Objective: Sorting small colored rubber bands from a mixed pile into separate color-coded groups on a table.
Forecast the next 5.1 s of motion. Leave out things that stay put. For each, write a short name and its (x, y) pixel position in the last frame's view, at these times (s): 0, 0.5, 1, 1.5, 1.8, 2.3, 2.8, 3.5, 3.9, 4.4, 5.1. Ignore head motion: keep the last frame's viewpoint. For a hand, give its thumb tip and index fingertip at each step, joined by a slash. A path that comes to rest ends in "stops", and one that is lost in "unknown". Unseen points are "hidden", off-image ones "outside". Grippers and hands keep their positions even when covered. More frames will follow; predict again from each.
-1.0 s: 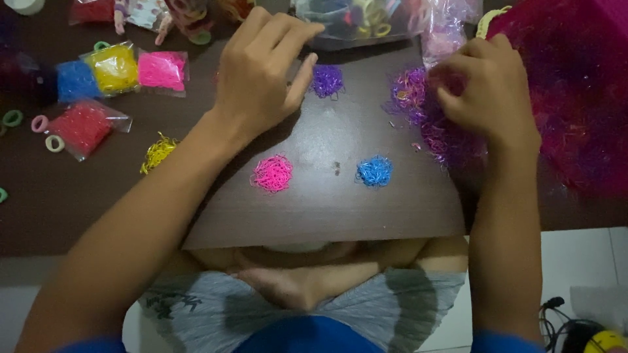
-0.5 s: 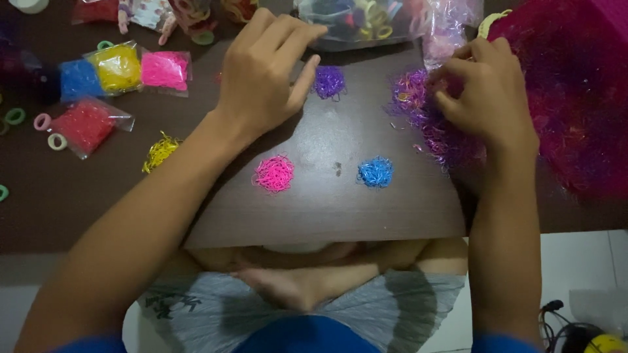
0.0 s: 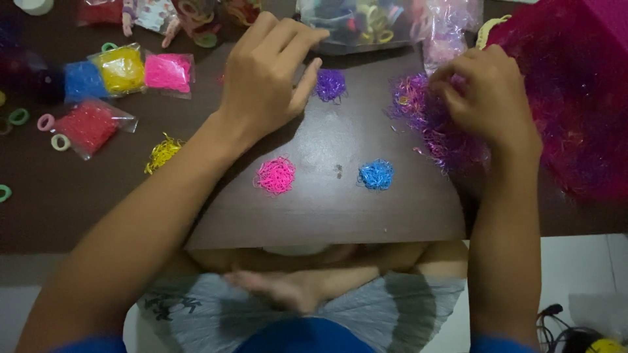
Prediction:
small blue rubber band: hidden hidden hidden hidden hidden hidden (419, 94) (384, 166) hidden hidden hidden
right hand: (441, 89)/(441, 85) (422, 94)/(424, 90) (442, 96)/(436, 88) (442, 94)/(441, 89) (437, 90)/(435, 86) (423, 93)/(425, 82) (423, 94)/(428, 84) (397, 171)/(384, 151) (439, 81)/(435, 72) (436, 78)/(430, 68) (430, 84)/(432, 79)

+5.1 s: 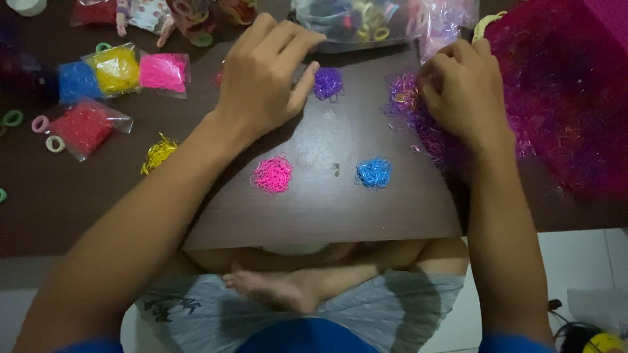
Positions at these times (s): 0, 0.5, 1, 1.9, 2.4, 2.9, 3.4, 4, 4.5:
left hand: (311, 57)/(319, 38) (313, 64)/(321, 43) (328, 82)/(333, 66) (398, 69)/(393, 60) (306, 114)/(296, 107) (236, 189)/(237, 179) (129, 250)/(136, 257) (139, 239)/(135, 264) (125, 239)/(119, 248)
right hand: (428, 83)/(429, 78) (420, 85)/(424, 82) (389, 96)/(394, 92) (409, 82)/(411, 75) (416, 82)/(415, 77) (419, 83)/(418, 75) (418, 86)/(412, 80) (412, 92)/(413, 87) (412, 90)/(418, 84)

